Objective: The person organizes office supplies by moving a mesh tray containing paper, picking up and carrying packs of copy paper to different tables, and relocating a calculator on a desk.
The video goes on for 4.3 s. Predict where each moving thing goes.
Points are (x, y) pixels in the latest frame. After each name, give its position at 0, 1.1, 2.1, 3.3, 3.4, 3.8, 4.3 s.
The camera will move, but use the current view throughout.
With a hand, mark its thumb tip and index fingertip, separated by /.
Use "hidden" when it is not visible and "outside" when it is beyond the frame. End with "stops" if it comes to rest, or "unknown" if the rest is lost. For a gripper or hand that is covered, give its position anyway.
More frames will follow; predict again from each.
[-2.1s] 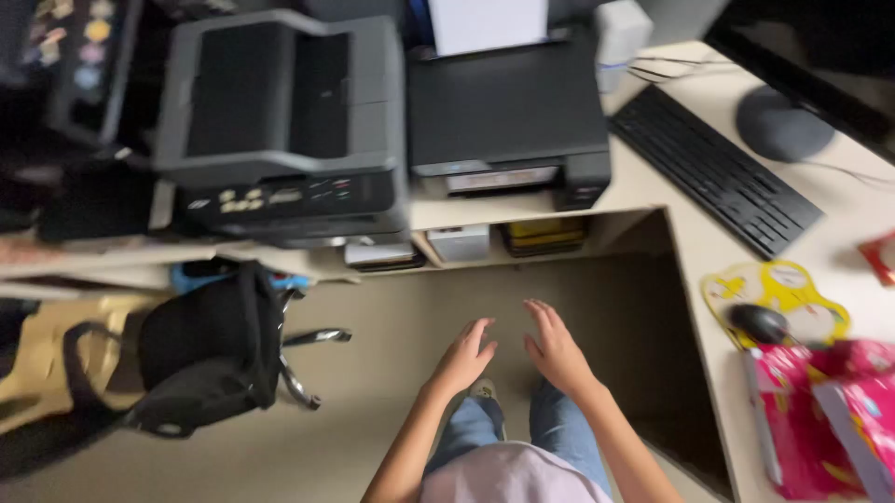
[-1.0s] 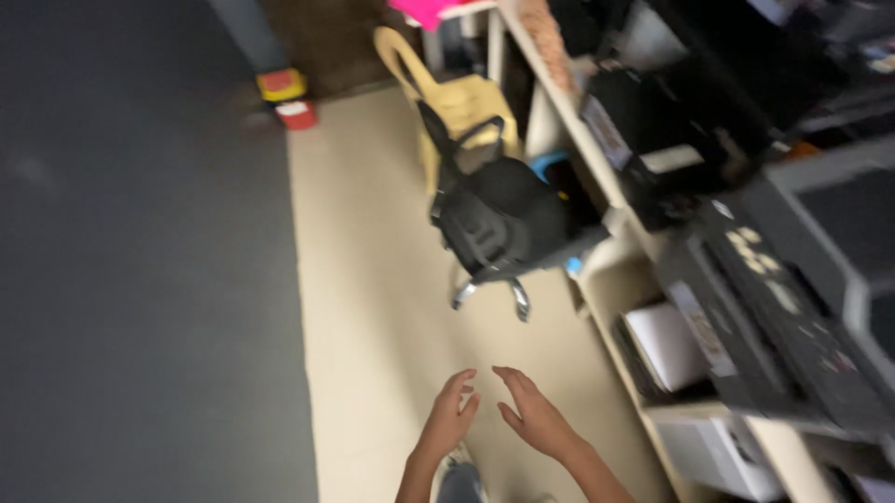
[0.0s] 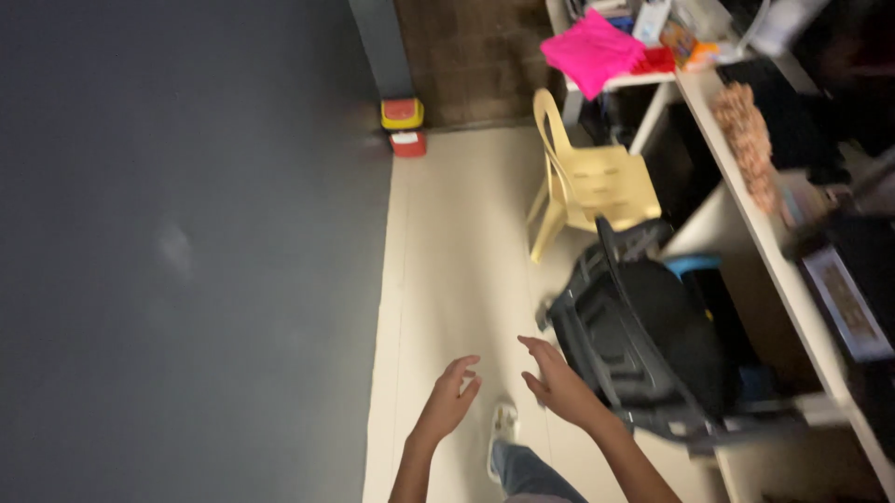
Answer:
folded bright pink cloth: (592, 53) (592, 53) (580, 70) (566, 85) (563, 88) (565, 84) (572, 94)
left hand: (479, 377)/(477, 357) (484, 144)/(487, 141) (545, 78)/(548, 70) (568, 74)/(565, 92) (567, 79)/(563, 96) (569, 74)/(563, 93) (579, 87)/(574, 104)
right hand: (523, 377)/(520, 339) (509, 145)/(515, 127) (594, 95)/(617, 112) (580, 96)/(569, 118) (574, 100)/(563, 119) (578, 92)/(574, 109) (584, 98)/(586, 115)

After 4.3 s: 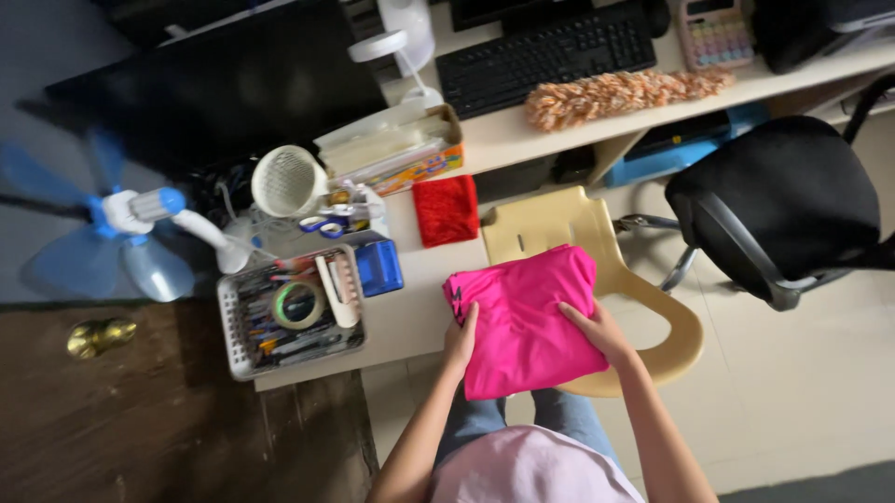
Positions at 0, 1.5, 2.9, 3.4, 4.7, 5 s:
folded bright pink cloth: (529, 321) (569, 245) (588, 259) stops
left hand: (472, 304)/(471, 305) (543, 279)/(525, 273) (614, 301)/(615, 284) (702, 300)/(705, 286) outside outside
right hand: (562, 305)/(562, 296) (597, 260)/(607, 236) (648, 314)/(656, 297) (765, 313)/(771, 297) outside outside

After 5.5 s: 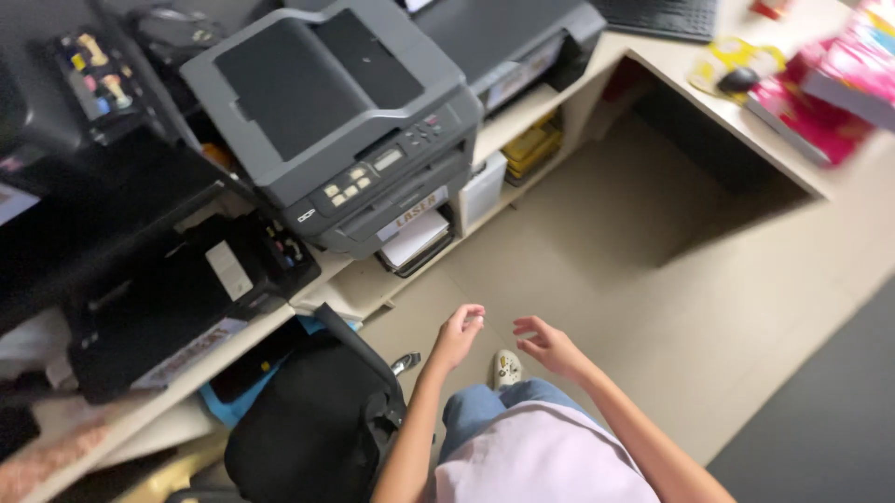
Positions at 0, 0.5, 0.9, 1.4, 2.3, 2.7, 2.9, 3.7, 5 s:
black mesh paper tray: (414, 242) (414, 242) (414, 242) (414, 242) (414, 242) (414, 242) (425, 194) (419, 192) (413, 189)
left hand: (480, 318)/(482, 310) (466, 298)/(465, 294) (451, 290)/(451, 289) (449, 278)/(450, 275) (447, 250)/(437, 245) (436, 244)/(438, 242) (432, 240)/(432, 233) (425, 242)/(425, 243) (422, 247)/(420, 248)
right hand: (519, 342)/(517, 323) (499, 270)/(493, 256) (496, 267)/(489, 259) (490, 244)/(483, 239) (486, 198)/(478, 199) (483, 199)/(477, 198) (480, 192)/(472, 194) (478, 194)/(478, 197) (473, 200)/(470, 202)

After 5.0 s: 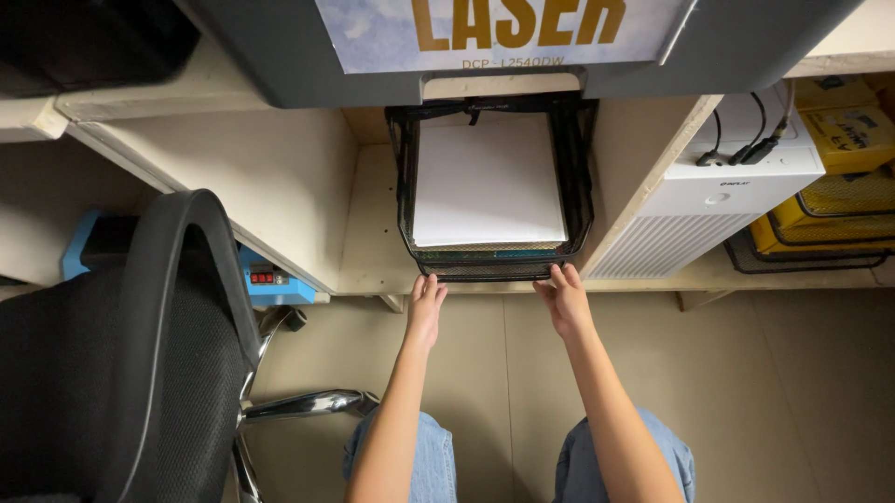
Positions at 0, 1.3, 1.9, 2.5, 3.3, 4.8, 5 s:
black mesh paper tray: (488, 186) (481, 193) (486, 195) (490, 212) (484, 226) (488, 221) (493, 226)
left hand: (431, 277)/(432, 273) (419, 274)/(422, 274) (431, 282)/(429, 286) (426, 305)/(413, 303) (413, 315)/(423, 314) (380, 278)/(406, 276) (379, 275)/(412, 287)
right hand: (554, 266)/(548, 266) (539, 277)/(533, 269) (544, 276)/(539, 268) (560, 308)/(569, 302) (586, 287)/(555, 282) (589, 275)/(554, 274) (592, 274)/(549, 279)

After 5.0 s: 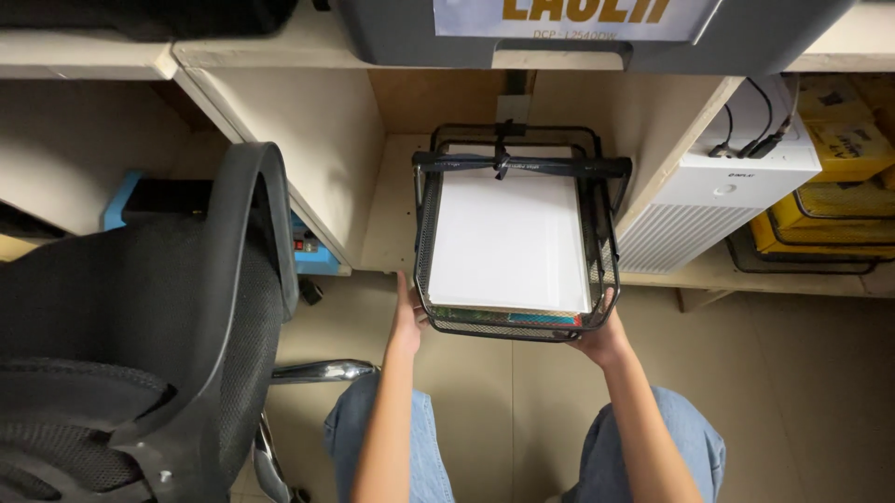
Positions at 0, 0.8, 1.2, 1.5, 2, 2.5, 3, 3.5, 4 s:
black mesh paper tray: (513, 235) (514, 242) (508, 246) (506, 242) (507, 239) (507, 242) (509, 249) (506, 262) (510, 266)
left hand: (399, 277)/(429, 291) (420, 284)/(438, 287) (423, 291)/(436, 286) (419, 287)/(432, 283) (418, 278)/(433, 271) (415, 279)/(436, 269) (420, 277)/(435, 266) (418, 273)/(431, 262) (419, 275)/(438, 260)
right hand: (612, 287)/(567, 290) (589, 276)/(565, 274) (569, 289)/(550, 277) (571, 283)/(553, 274) (574, 276)/(553, 268) (588, 269)/(560, 259) (596, 269)/(568, 268) (594, 268)/(562, 271) (600, 275)/(581, 275)

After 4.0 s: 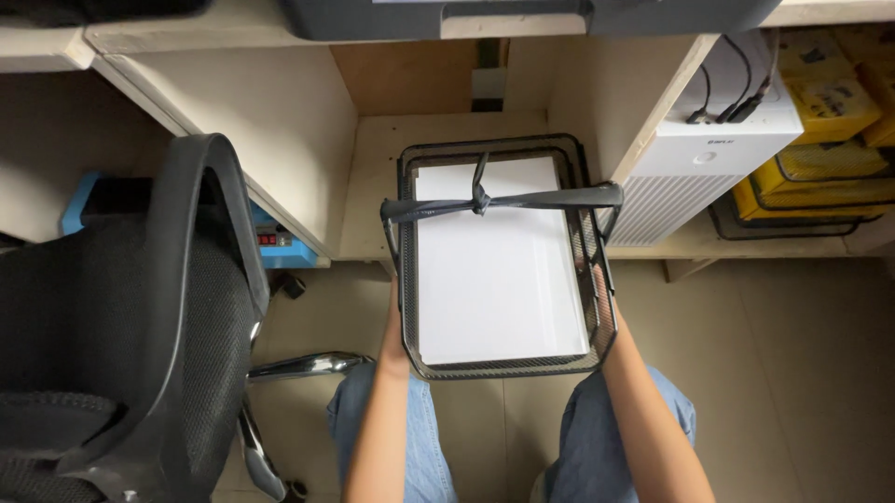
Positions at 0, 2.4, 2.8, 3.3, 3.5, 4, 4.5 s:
black mesh paper tray: (501, 260) outside outside hidden hidden hidden hidden
left hand: (405, 276)/(423, 258) outside outside outside unknown
right hand: (595, 264)/(574, 264) outside outside unknown

